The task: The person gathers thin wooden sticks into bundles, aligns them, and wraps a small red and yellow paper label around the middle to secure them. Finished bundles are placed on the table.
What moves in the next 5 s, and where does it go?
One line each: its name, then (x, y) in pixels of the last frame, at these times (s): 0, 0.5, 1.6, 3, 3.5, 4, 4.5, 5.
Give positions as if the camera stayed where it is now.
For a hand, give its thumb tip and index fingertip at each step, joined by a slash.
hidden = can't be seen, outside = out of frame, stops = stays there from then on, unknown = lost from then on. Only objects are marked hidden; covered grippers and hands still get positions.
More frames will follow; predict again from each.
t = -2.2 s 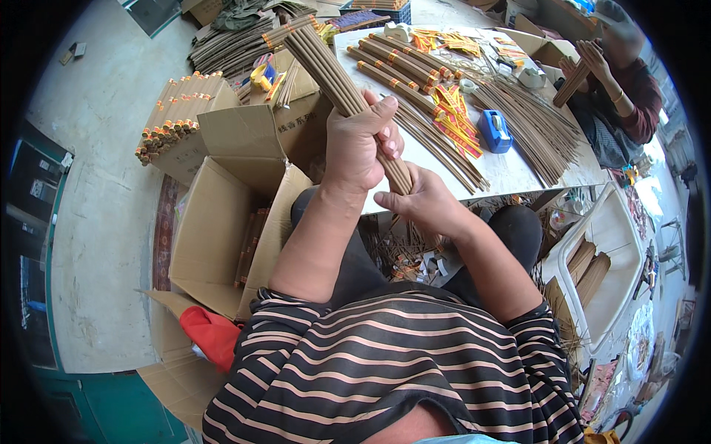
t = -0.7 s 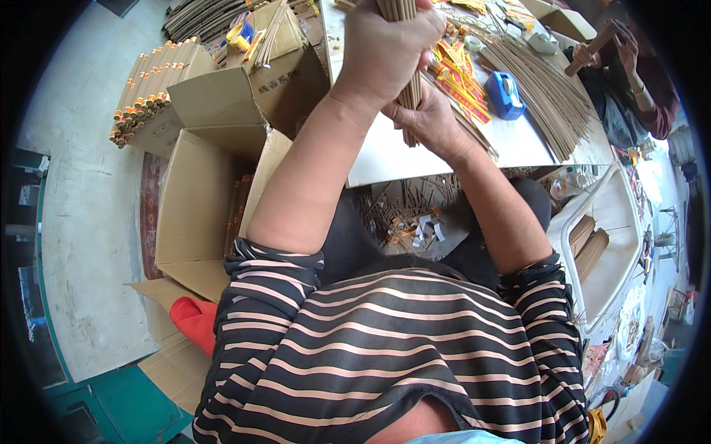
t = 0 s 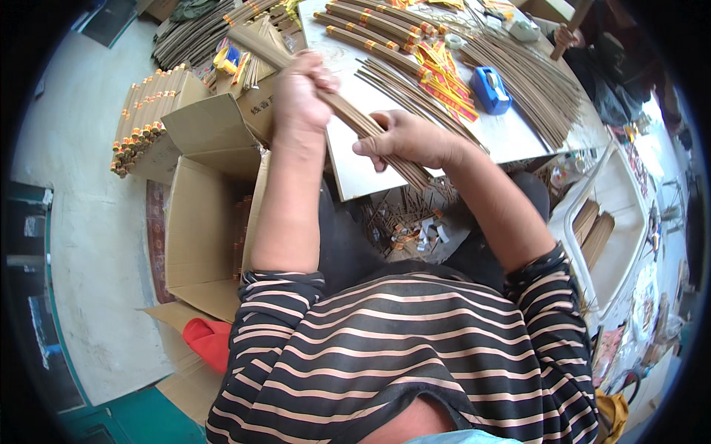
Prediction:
bundle of thin wooden sticks: (331, 102) (337, 133) (377, 96) (357, 82) (426, 138) (353, 107) (337, 126) (342, 110)
left hand: (324, 56)/(311, 66) (316, 74)/(304, 83) (404, 76)/(393, 68) (398, 84)/(389, 67) (448, 168)/(441, 157) (389, 102)/(376, 102) (303, 86)/(326, 91) (318, 99)/(353, 106)
right hand: (351, 148)/(361, 143) (334, 175)/(346, 179) (372, 140)/(375, 130) (410, 145)/(417, 139) (435, 81)/(420, 74) (379, 191)/(392, 177) (388, 206)/(397, 201) (371, 181)/(381, 177)

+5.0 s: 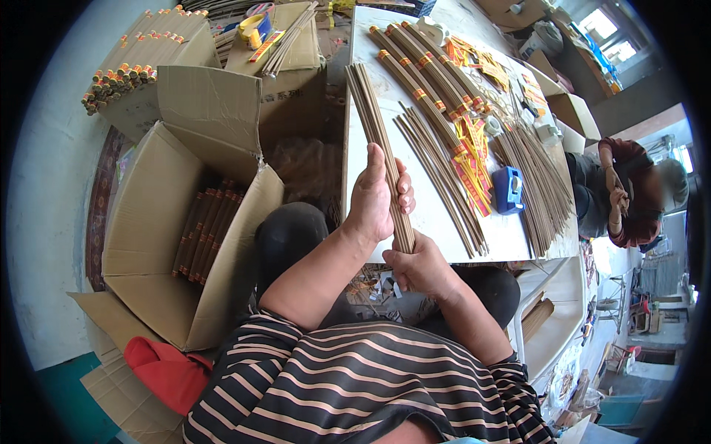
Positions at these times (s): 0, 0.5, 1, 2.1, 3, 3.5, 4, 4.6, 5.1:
bundle of thin wooden sticks: (386, 166) (398, 184) (398, 184) (378, 194) (382, 179) stops
single thin wooden stick: hidden hidden hidden hidden hidden hidden hidden (435, 182) (403, 156)
left hand: (369, 144)/(400, 169) (388, 153)/(408, 183) (387, 154)/(410, 184) (361, 145)/(387, 170) (362, 143)/(387, 167) (363, 143)/(387, 168) (361, 145)/(388, 167) (362, 143)/(386, 169) (365, 145)/(391, 171)
right hand: (384, 253)/(394, 251) (409, 156)/(417, 163) (404, 138)/(408, 148) (542, 335)/(544, 335) (461, 211)/(466, 210) (464, 209)/(468, 210) (466, 205)/(471, 208) (454, 205)/(459, 207) (422, 214)/(426, 204)

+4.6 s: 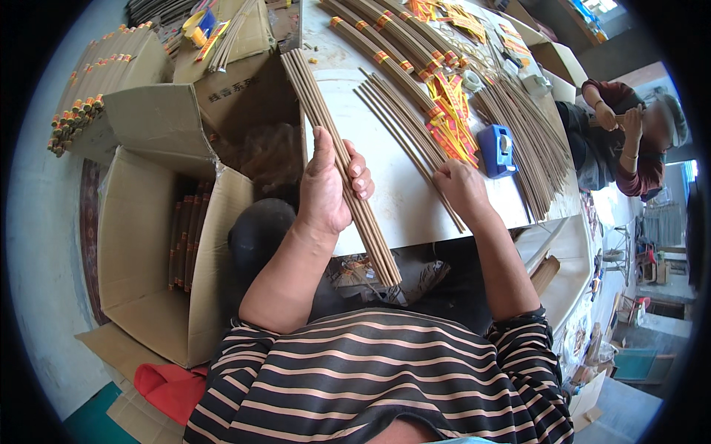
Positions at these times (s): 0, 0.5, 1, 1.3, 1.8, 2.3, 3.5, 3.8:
bundle of thin wooden sticks: (342, 164) (345, 160) (340, 163) (340, 164) (341, 164) (371, 115) (381, 165) (436, 139)
single thin wooden stick: (414, 152) (363, 134) (345, 162) hidden hidden hidden hidden hidden
left hand: (313, 128)/(347, 151) (318, 129)/(354, 152) (315, 132)/(353, 151) (311, 131)/(350, 149) (322, 132)/(350, 151) (412, 98)/(393, 114) (401, 41)/(380, 92) (583, 129)/(552, 129)
right hand: (438, 176)/(444, 176) (394, 199)/(398, 187) (367, 207)/(359, 188) (366, 214)/(360, 196) (367, 217)/(359, 196) (435, 217)/(433, 202) (392, 257)/(404, 251) (389, 211)/(399, 204)

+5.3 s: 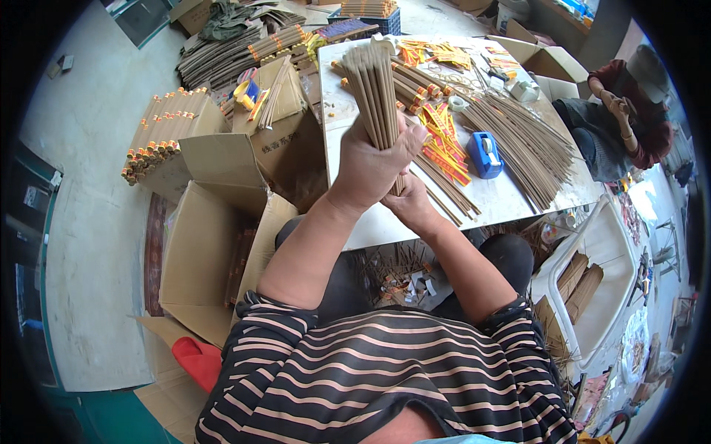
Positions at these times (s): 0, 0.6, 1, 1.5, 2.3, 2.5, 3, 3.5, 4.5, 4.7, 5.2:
bundle of thin wooden sticks: (387, 144) (370, 145) (191, 113) (58, 295) hidden hidden hidden (59, 311) (450, 216) (448, 225) (455, 236)
left hand: (420, 131)/(401, 140) (407, 140)/(387, 150) (118, 95)/(124, 119) unknown
right hand: (372, 191)/(376, 184) (371, 214)/(375, 209) (381, 224)/(391, 188) (310, 358)/(295, 339) (302, 373)/(303, 363) (300, 368)/(302, 358) (304, 367)/(309, 355) (324, 330)/(322, 322) (469, 162)/(459, 158) (490, 158)/(490, 180) (492, 175)/(490, 189)

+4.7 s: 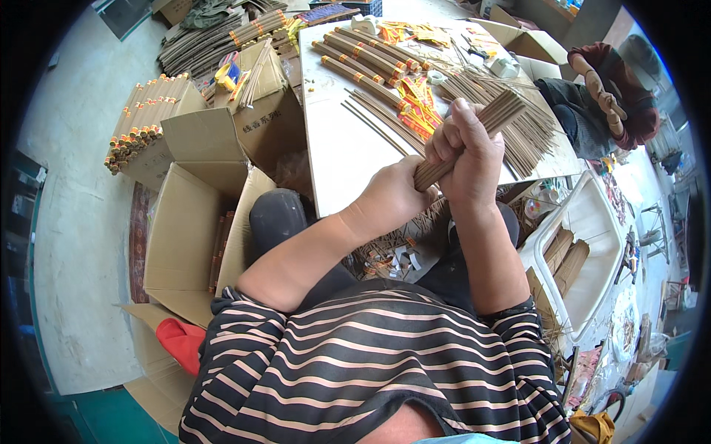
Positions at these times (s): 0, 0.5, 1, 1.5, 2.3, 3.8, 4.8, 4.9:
bundle of thin wooden sticks: (428, 175) (436, 186) (440, 191) (439, 186) (390, 166) (383, 181) stops
red and yellow paper label: hidden hidden hidden hidden hidden (387, 186) (386, 167) (385, 167)
left hand: (432, 193)/(426, 178) (442, 207)/(436, 193) (448, 214)/(445, 203) (443, 201)/(438, 175) (405, 180)/(399, 179) (402, 200)/(395, 193) (400, 199)/(401, 196) (399, 200)/(401, 196)
right hand: (464, 103)/(467, 125) (468, 120)/(467, 135) (468, 127)/(468, 145) (465, 117)/(471, 141) (492, 49)/(482, 45) (399, 187)/(402, 190) (389, 166)/(403, 178) (389, 166)/(402, 178)

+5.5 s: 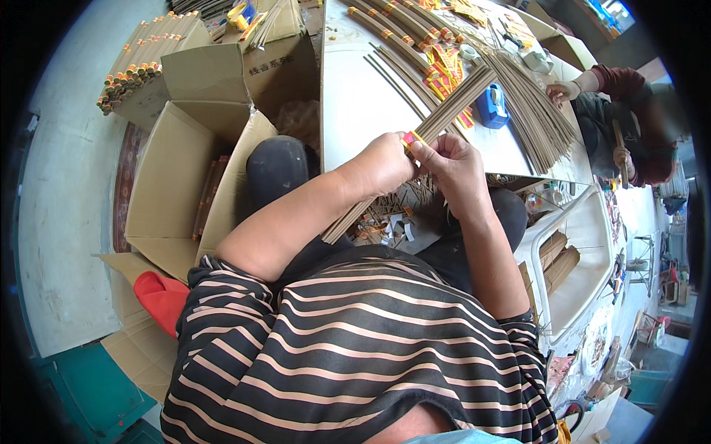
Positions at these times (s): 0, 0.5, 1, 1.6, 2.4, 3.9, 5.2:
bundle of thin wooden sticks: (407, 151) (415, 163) (424, 176) (432, 179) (429, 177) (447, 191) (436, 178)
red and yellow paper label: (411, 142) (416, 160) (421, 175) (433, 180) (427, 182) (447, 197) (427, 170)
left hand: (423, 166)/(424, 161) (427, 187)/(428, 177) (433, 209)/(436, 189) (423, 160)/(436, 198) (416, 154)/(435, 193) (445, 178)/(456, 157) (440, 171)/(425, 207)
right hand: (413, 143)/(424, 156) (419, 159)/(432, 173) (428, 177)/(428, 166) (431, 180)/(431, 168) (430, 182)/(426, 164) (451, 205)/(440, 182) (447, 176)/(441, 171)

